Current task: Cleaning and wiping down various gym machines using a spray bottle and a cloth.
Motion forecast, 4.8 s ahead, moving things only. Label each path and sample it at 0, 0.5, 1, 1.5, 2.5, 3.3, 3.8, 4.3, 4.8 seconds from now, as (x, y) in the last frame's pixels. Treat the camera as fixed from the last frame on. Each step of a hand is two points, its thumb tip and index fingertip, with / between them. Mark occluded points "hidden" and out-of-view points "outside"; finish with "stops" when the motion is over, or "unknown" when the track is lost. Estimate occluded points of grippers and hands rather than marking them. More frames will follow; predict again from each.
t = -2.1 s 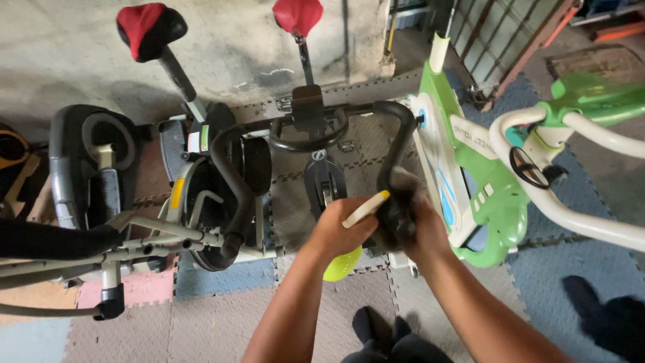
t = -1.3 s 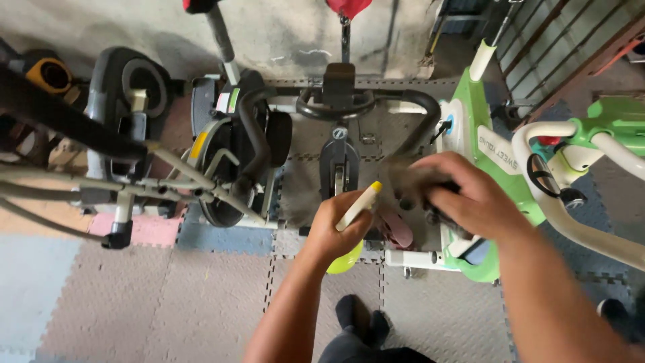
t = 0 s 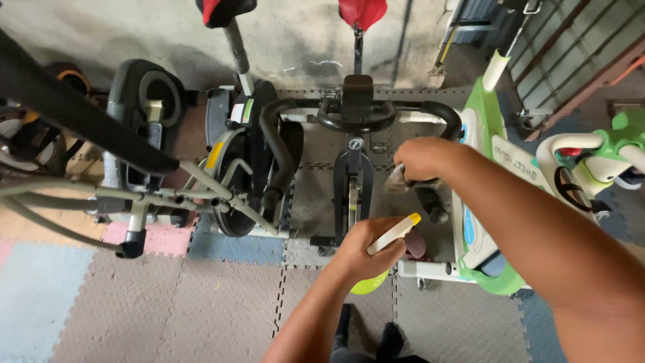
yellow-green spray bottle with white trigger head: (381, 257) (360, 229) (363, 218) (357, 205) (386, 199) (395, 185) (398, 180) (395, 184) (391, 178)
gray-brown cleaning cloth: (403, 178) (404, 174) (419, 181) (415, 177) (452, 158) (436, 176) (438, 168) (467, 144) (447, 126)
left hand: (401, 243)/(412, 227) (379, 214)/(387, 200) (379, 199)/(387, 189) (375, 190)/(382, 184) (406, 186)/(408, 183) (416, 173)/(418, 165) (415, 167)/(417, 165) (414, 175)/(421, 168) (410, 167)/(416, 163)
right hand: (410, 180)/(400, 169) (410, 179)/(406, 170) (414, 186)/(408, 178) (411, 183)/(406, 177) (451, 160)/(459, 156) (439, 185)/(446, 174) (437, 184)/(447, 171) (454, 160)/(466, 147) (453, 133)/(462, 117)

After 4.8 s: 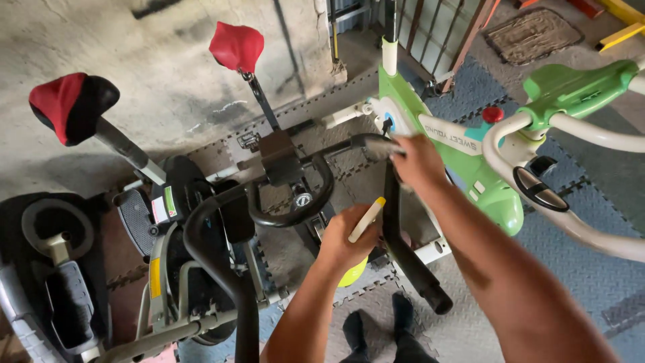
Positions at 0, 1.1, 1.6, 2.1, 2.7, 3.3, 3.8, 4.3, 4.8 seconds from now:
yellow-green spray bottle with white trigger head: (359, 245) (342, 249) (344, 249) (347, 243) (346, 236) (355, 224) (356, 219) (352, 238) (339, 236)
gray-brown cleaning cloth: (385, 150) (368, 178) (378, 190) (377, 187) (378, 157) (390, 146) (385, 174) (399, 215) (416, 189)
left hand: (372, 225)/(376, 215) (349, 232)/(350, 220) (352, 228)/(350, 227) (356, 225)/(354, 218) (355, 220)/(356, 212) (363, 210)/(367, 193) (363, 208)/(362, 191) (363, 226)/(365, 211) (350, 225)/(357, 213)
right hand: (393, 155)/(394, 136) (378, 182)/(377, 177) (381, 193)/(379, 186) (384, 194)/(378, 186) (387, 162)/(382, 153) (391, 152)/(394, 139) (408, 170)/(394, 167) (404, 214)/(390, 213) (414, 191)/(421, 171)

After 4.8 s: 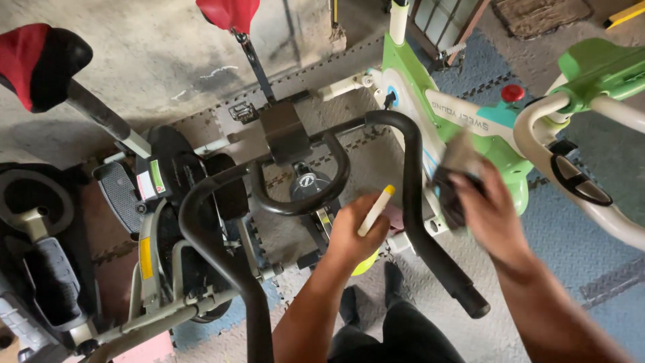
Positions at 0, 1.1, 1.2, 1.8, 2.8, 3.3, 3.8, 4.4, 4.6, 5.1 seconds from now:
yellow-green spray bottle with white trigger head: (370, 231) (380, 185) (381, 183) (374, 194) (382, 197) (388, 193) (378, 200) stops
gray-brown cleaning cloth: (457, 182) (403, 128) (403, 125) (371, 123) (401, 128) (404, 146) (364, 136) (369, 141) (358, 138) (401, 141)
left hand: (383, 220)/(390, 207) (385, 163)/(382, 163) (384, 163)/(381, 163) (378, 173)/(373, 167) (387, 177)/(382, 168) (399, 166)/(393, 159) (380, 172)/(375, 165) (374, 177)/(365, 165) (374, 177)/(362, 164) (379, 178)/(373, 172)
right hand: (454, 184)/(462, 162) (408, 117)/(393, 130) (410, 113)/(393, 124) (389, 130)/(374, 116) (400, 112)/(393, 130) (420, 150)/(408, 130) (376, 137)/(365, 117) (388, 136)/(376, 144) (382, 137)/(363, 145) (398, 149)/(389, 142)

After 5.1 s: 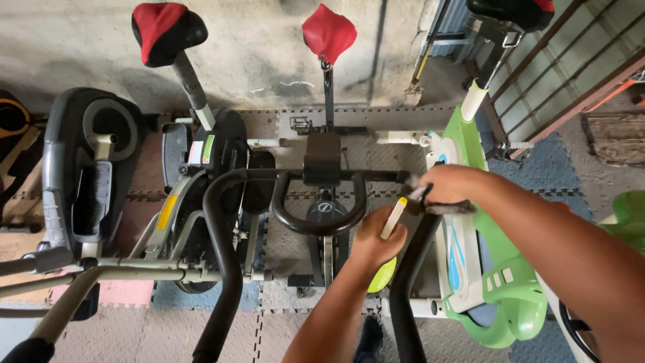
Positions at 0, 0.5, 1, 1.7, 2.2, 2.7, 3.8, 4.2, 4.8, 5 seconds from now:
yellow-green spray bottle with white trigger head: (386, 247) (386, 247) (380, 251) (380, 237) (374, 241) (377, 247) (363, 261) (352, 268) (353, 264) (339, 263)
gray-brown cleaning cloth: (433, 200) (422, 199) (370, 182) (394, 160) (359, 176) (363, 178) (380, 175) (388, 173) (415, 162) (419, 183)
left hand: (398, 225)/(395, 217) (399, 224)/(395, 213) (389, 226)/(386, 211) (384, 209)/(378, 205) (378, 216)/(376, 210) (381, 222)/(376, 205) (375, 237)/(378, 224) (368, 240)/(370, 221) (375, 236)/(380, 222) (359, 237)/(367, 222)
right hand: (427, 206)/(421, 196) (422, 203)/(418, 196) (381, 187)/(375, 183) (397, 162)/(390, 154) (380, 178)/(361, 161) (383, 183)/(368, 166) (387, 182)/(377, 164) (397, 181)/(387, 164) (415, 171)/(427, 161) (415, 194)/(426, 185)

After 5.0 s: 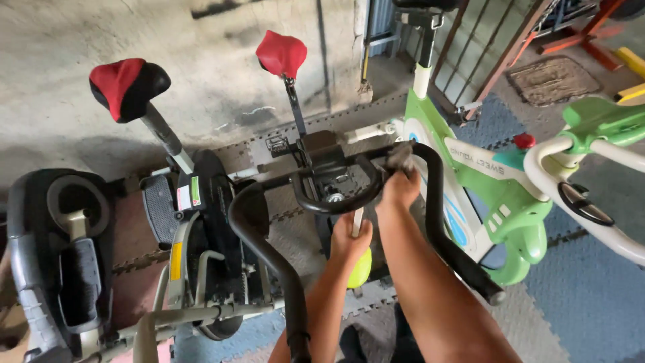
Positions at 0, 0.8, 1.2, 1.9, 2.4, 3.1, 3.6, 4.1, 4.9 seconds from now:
yellow-green spray bottle with white trigger head: (358, 252) (358, 262) (368, 257) (367, 265) (352, 280) (351, 277) (361, 267) (383, 253) (366, 247)
gray-brown cleaning cloth: (400, 161) (379, 170) (373, 166) (359, 192) (362, 168) (347, 176) (355, 180) (374, 176) (341, 164)
left hand: (367, 222)/(370, 206) (360, 235)/(356, 212) (366, 229)/(356, 204) (364, 240)/(357, 228) (352, 252)/(346, 248) (354, 244)/(351, 235) (363, 228)/(355, 229) (381, 211)/(374, 218) (373, 218)/(367, 217)
right hand: (401, 172)/(407, 161) (388, 167)/(380, 158) (377, 167)/(368, 158) (370, 200)/(365, 188) (368, 183)/(369, 165) (351, 173)/(341, 168) (360, 176)/(347, 178) (358, 165)/(352, 166) (352, 164)/(344, 160)

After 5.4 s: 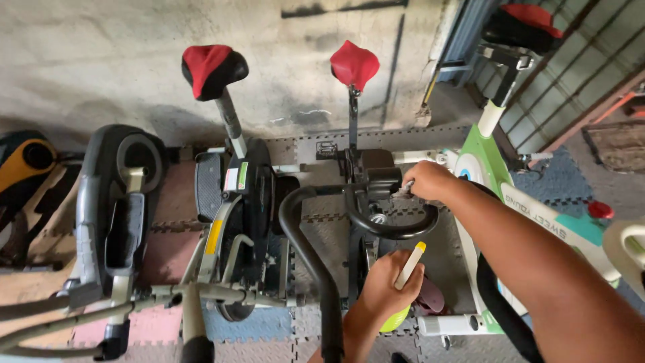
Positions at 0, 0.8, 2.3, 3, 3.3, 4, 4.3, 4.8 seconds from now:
yellow-green spray bottle with white trigger head: (402, 288) (392, 295) (379, 292) (377, 288) (382, 289) (371, 278) (367, 275) (364, 282)
gray-brown cleaning cloth: (407, 190) (413, 192) (465, 218) (406, 234) (356, 220) (352, 222) (339, 198) (376, 228)
left hand: (419, 266)/(413, 268) (413, 277)/(411, 271) (394, 274)/(392, 268) (389, 266)/(387, 262) (388, 263)/(387, 260) (370, 252)/(371, 253) (369, 249)/(368, 252) (371, 250)/(373, 248)
right hand: (415, 193)/(404, 187) (420, 199)/(413, 188) (489, 219)/(479, 195) (435, 239)/(409, 222) (378, 221)/(365, 211) (372, 225)/(360, 216) (345, 195)/(348, 192) (388, 239)/(383, 236)

